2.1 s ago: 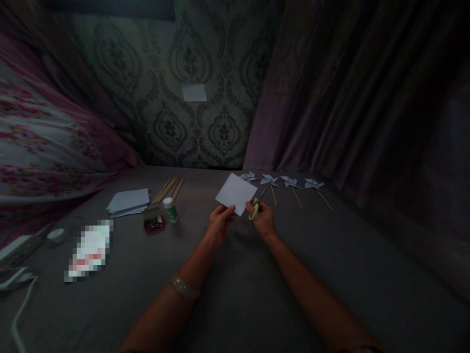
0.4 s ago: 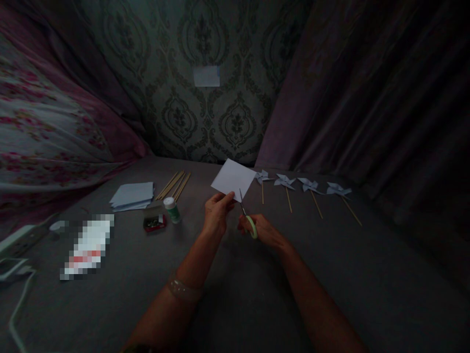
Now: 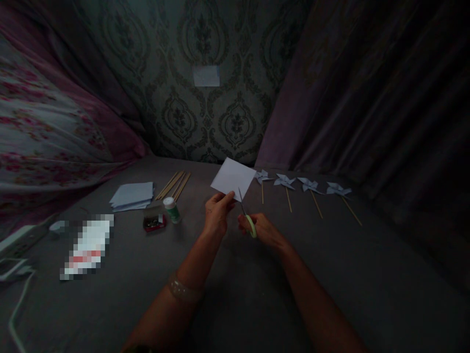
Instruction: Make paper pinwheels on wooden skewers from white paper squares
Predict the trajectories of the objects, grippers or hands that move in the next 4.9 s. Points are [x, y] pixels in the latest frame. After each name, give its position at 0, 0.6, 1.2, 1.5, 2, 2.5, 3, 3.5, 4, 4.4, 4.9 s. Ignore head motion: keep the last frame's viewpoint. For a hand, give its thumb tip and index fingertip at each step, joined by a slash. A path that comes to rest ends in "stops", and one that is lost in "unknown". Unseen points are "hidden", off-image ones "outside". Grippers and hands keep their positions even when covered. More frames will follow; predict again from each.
white paper square: [234, 179] [233, 179] [231, 176] [231, 175] [232, 175] [241, 178] stops

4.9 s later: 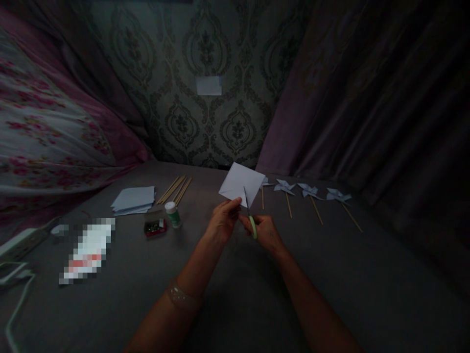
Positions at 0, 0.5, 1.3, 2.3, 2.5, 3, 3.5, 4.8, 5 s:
white paper square: [242, 184] [237, 186] [241, 185] [263, 218] [261, 216] [248, 214] [238, 225] [247, 245] [247, 246]
green-handled scissors: [250, 214] [247, 218] [263, 222] [249, 240] [249, 237] [266, 239] [332, 265] [340, 274] [340, 274]
left hand: [243, 200]/[236, 203] [241, 199]/[232, 204] [244, 200]/[239, 199] [256, 226]/[253, 224] [255, 224]/[252, 224] [244, 223]/[239, 222] [231, 228]/[230, 225] [238, 244]/[236, 240] [238, 245]/[236, 231]
right hand: [238, 217]/[247, 231] [235, 222]/[245, 234] [253, 231]/[263, 240] [243, 251]/[245, 251] [245, 245]/[246, 245] [266, 245]/[267, 244] [338, 272]/[336, 270] [255, 241]/[256, 236] [257, 244]/[259, 234]

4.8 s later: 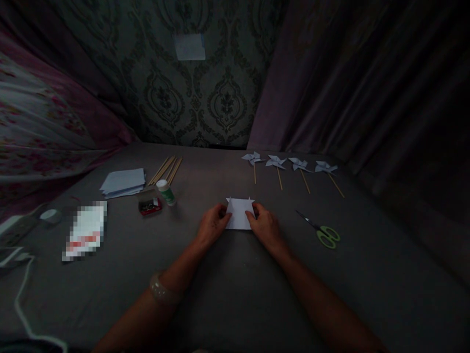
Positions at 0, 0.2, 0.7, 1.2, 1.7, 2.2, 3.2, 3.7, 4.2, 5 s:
green and white glue stick: [166, 193] [166, 193] [166, 193] [166, 193] [166, 193] [165, 192] [178, 191] [213, 200] [232, 209] [266, 195]
left hand: [231, 215]/[230, 213] [231, 217]/[229, 204] [228, 217]/[230, 215] [218, 207]/[222, 207] [169, 193]/[158, 192] [174, 193]/[162, 187] [183, 192]/[176, 187] [220, 203]/[218, 195] [236, 214]/[235, 203] [219, 208]/[223, 205]
right hand: [247, 211]/[248, 207] [249, 214]/[251, 206] [253, 214]/[252, 206] [238, 221]/[235, 216] [240, 221]/[236, 216] [244, 221]/[235, 215] [249, 221]/[240, 214] [245, 216]/[241, 217] [240, 217]/[236, 206] [263, 201]/[263, 194]

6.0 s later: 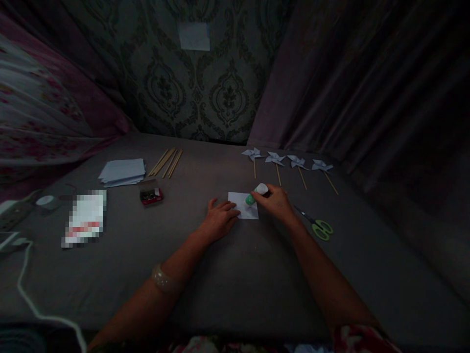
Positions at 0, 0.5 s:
right hand: [252, 193]/[258, 197] [241, 194]/[247, 196]

